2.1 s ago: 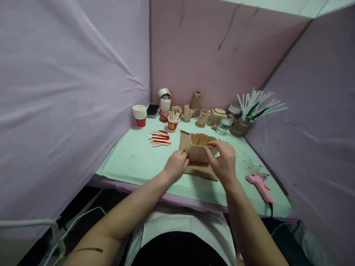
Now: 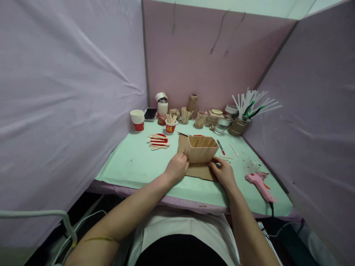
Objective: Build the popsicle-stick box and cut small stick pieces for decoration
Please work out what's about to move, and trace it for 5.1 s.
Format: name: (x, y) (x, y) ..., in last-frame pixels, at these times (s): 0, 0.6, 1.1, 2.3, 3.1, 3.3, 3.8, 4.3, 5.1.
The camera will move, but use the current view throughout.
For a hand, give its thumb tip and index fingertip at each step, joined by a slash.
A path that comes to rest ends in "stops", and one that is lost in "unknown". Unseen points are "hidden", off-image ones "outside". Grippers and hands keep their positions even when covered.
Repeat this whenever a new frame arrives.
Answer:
left hand: (187, 160)/(186, 163) (188, 160)/(187, 164) (187, 160)/(188, 163) (187, 164)/(187, 154) stops
right hand: (211, 162)/(209, 158) (211, 151)/(210, 148) (196, 148)/(194, 149) (193, 147)/(193, 149) (194, 148)/(195, 149) (194, 148)/(195, 149) (194, 147)/(194, 149) (194, 147)/(195, 148) (196, 152)/(192, 149)

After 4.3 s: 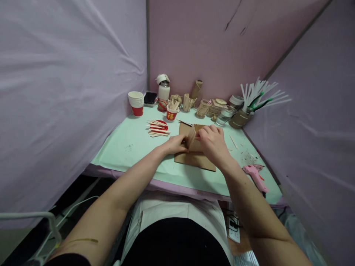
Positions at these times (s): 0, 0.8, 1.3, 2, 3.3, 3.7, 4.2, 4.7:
right hand: (197, 136)/(198, 137) (200, 141)/(195, 138) (204, 144)/(195, 136) (204, 144)/(196, 136) (205, 144)/(198, 136) (210, 147)/(209, 140) (200, 148)/(203, 152) (200, 150)/(198, 154)

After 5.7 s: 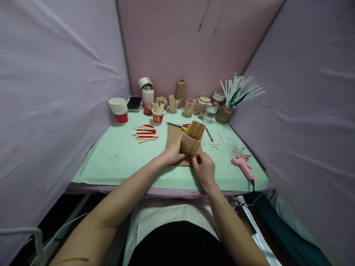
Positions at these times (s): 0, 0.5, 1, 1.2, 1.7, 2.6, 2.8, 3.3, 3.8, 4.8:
wooden popsicle stick: hidden (202, 150) (202, 149) (201, 149) (202, 148) (202, 147) (210, 148) (194, 158) (175, 155) (169, 152)
red and yellow scissors: (181, 126) (181, 126) (181, 126) (181, 126) (181, 126) (181, 126) (181, 126) (181, 126) (181, 126) (209, 112)
left hand: (187, 156)/(187, 135) (186, 150)/(192, 123) (187, 153)/(185, 137) (187, 153)/(182, 146) (187, 152)/(185, 152) (205, 140)/(205, 137) (197, 136)/(197, 128) (196, 168)/(193, 170) (180, 156)/(179, 160) (173, 155)/(173, 160)
right hand: (195, 155)/(194, 160) (198, 155)/(197, 161) (198, 154)/(197, 160) (198, 155)/(197, 161) (200, 155)/(198, 161) (202, 155)/(199, 158) (205, 155)/(202, 161) (196, 170)/(194, 178) (227, 126)/(222, 129) (204, 114)/(207, 114)

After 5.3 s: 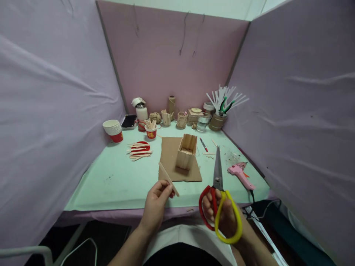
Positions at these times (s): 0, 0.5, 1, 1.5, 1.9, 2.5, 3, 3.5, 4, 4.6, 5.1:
wooden popsicle stick: (169, 179) (213, 239) (188, 202) (168, 174) stops
red and yellow scissors: (206, 148) (222, 193) (223, 196) (197, 206) (193, 211) (191, 213) (190, 213) (191, 213) stops
left hand: (173, 186)/(173, 191) (207, 242)/(211, 246) outside (175, 179)/(172, 183) (174, 179)/(172, 183) (174, 181)/(172, 185) (175, 181)/(172, 184) (176, 182)/(173, 185) (179, 188)/(175, 189) stops

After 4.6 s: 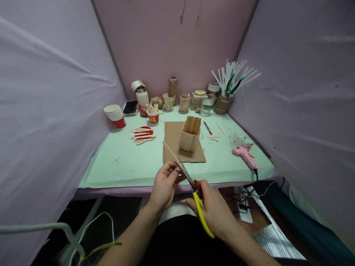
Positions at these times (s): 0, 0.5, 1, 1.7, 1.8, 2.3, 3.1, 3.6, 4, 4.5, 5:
wooden popsicle stick: (172, 154) (173, 155) (173, 155) (173, 155) (173, 155) (170, 158) (171, 159) (171, 159) (174, 163) (175, 163) (176, 166)
red and yellow scissors: (195, 190) (195, 190) (195, 191) (197, 191) (197, 191) (197, 194) (197, 195) stops
left hand: (183, 166)/(179, 167) (183, 167)/(179, 168) (184, 167)/(180, 169) (184, 168)/(180, 169) (183, 166)/(180, 168) (179, 165)/(177, 169) (180, 168)/(177, 170) (178, 166)/(175, 169) (179, 171)/(179, 173) stops
right hand: (187, 198)/(195, 192) (187, 199)/(196, 192) (190, 196)/(197, 196) stops

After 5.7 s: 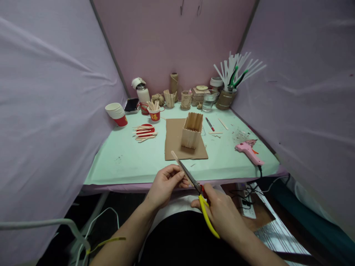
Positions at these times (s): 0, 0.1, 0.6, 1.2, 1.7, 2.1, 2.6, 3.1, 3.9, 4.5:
wooden popsicle stick: (179, 164) (179, 163) (183, 172) (185, 184) (182, 183) (182, 165) (187, 168) (195, 179) (197, 182) (171, 150)
red and yellow scissors: (201, 194) (200, 193) (207, 173) (214, 168) (218, 170) (214, 169) (212, 165) (212, 161) (213, 157) (191, 181)
left hand: (187, 172)/(185, 175) (186, 170)/(184, 173) (185, 174)/(181, 176) (183, 187)/(182, 188) (179, 179)/(182, 186) (189, 170)/(188, 172) (189, 173)/(188, 178) (196, 183)/(195, 189) (198, 187)/(197, 192) (174, 153)/(172, 156)
right hand: (194, 197)/(202, 198) (194, 196)/(202, 198) (196, 177)/(204, 180) (198, 176)/(202, 174) (197, 174)/(203, 173) (193, 170)/(196, 172) (193, 170)/(199, 169) (195, 165)/(203, 164) (198, 164)/(206, 163) (187, 198)/(190, 185)

